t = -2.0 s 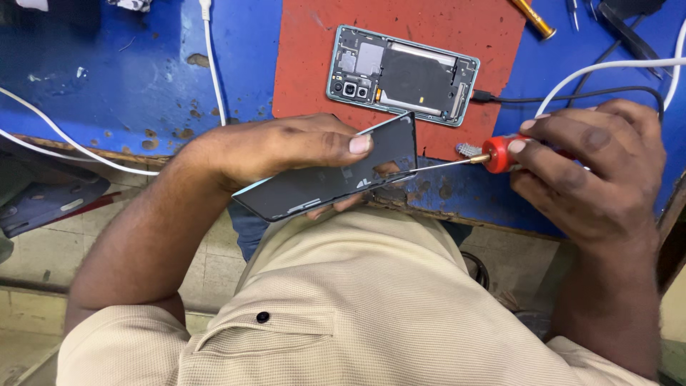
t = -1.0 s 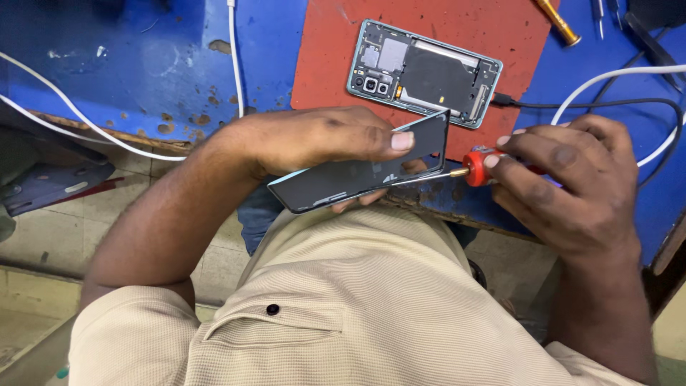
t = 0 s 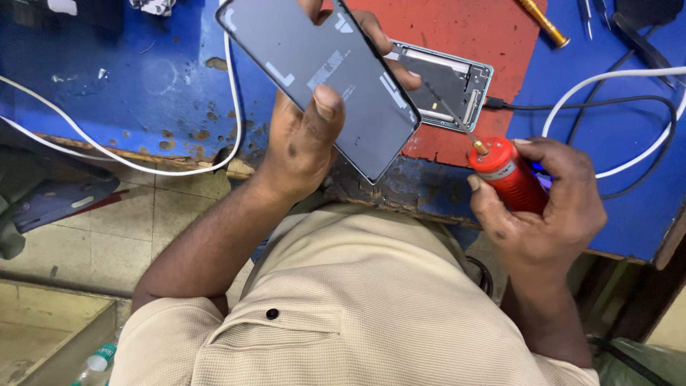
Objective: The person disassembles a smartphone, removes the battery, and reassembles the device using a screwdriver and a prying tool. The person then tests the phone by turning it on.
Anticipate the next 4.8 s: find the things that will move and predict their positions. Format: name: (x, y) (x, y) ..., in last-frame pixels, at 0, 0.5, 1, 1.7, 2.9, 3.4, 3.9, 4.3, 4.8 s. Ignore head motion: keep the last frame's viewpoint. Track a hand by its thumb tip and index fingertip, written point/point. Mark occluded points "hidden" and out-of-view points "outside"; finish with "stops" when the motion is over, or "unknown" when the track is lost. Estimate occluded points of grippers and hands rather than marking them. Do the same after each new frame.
dark phone back cover: (319, 77) (314, 74) (340, 69) (377, 80) (407, 149) (398, 141) (369, 180) (522, 19) outside
red electric glue remover tool: (512, 182) (599, 185) (674, 188) (623, 133) stops
left hand: (327, 101)/outside (356, 91)/outside (382, 93)/(371, 21) (406, 122)/(409, 122) (418, 179)/(411, 175) (403, 138)/(406, 135) (335, 118)/(337, 109) (316, 29)/(310, 5) outside
right hand: (479, 173)/(525, 156) (559, 186)/(602, 163) (665, 166)/(665, 175) unknown

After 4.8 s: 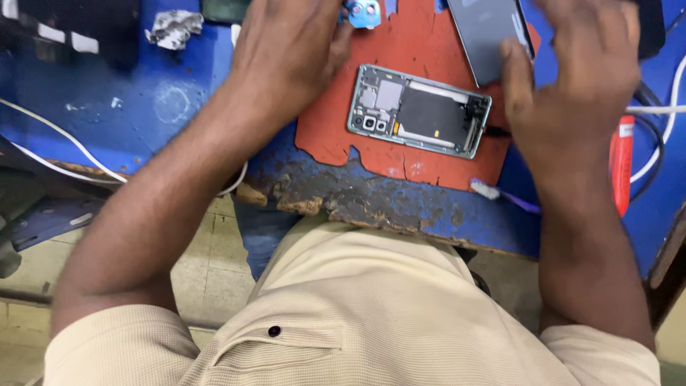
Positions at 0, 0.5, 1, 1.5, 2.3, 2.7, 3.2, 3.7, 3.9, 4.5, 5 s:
dark phone back cover: (488, 27) (481, 0) stops
smartphone with open back: (418, 112) (418, 112) (418, 112) (418, 112) (418, 112) (421, 112) (437, 75) (436, 84) (433, 80) (432, 87) (432, 95)
small blue camera lens cover: (362, 13) (406, 126) (399, 166) (358, 115) (370, 114) (373, 120) (397, 57) hidden hidden hidden hidden
left hand: (347, 25)/outside (389, 120)/(390, 87) (300, 100)/(297, 80) (333, 119)/(338, 98) (345, 152)/(360, 115) (351, 146)/(364, 114) (398, 78)/(392, 51) (404, 61)/(395, 47) (401, 58)/(391, 47) (400, 63)/(395, 48) (403, 72)/(397, 56)
right hand: (521, 62)/(538, 28) (415, 139)/(430, 125) (420, 187)/(433, 169) (377, 138)/(368, 114) (385, 140)/(381, 115) (419, 151)/(427, 85) (449, 105)/(461, 34) (448, 97)/(463, 54) (448, 98)/(473, 38) (444, 104)/(476, 44) (444, 108)/(456, 62)

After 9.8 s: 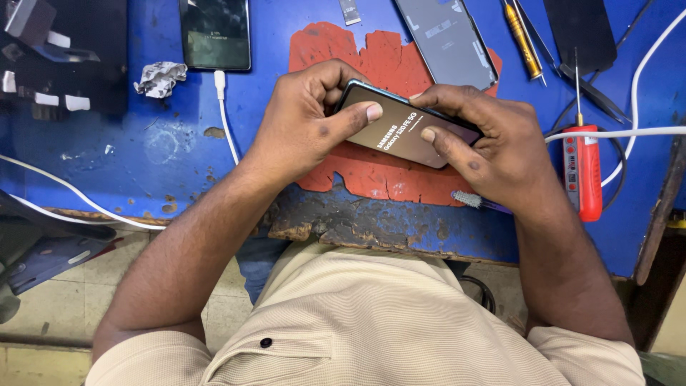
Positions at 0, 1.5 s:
smartphone with open back: (406, 125) (387, 141)
left hand: (375, 109)/(369, 100) (324, 180)/(339, 148)
right hand: (428, 132)/(422, 99) (404, 188)/(401, 165)

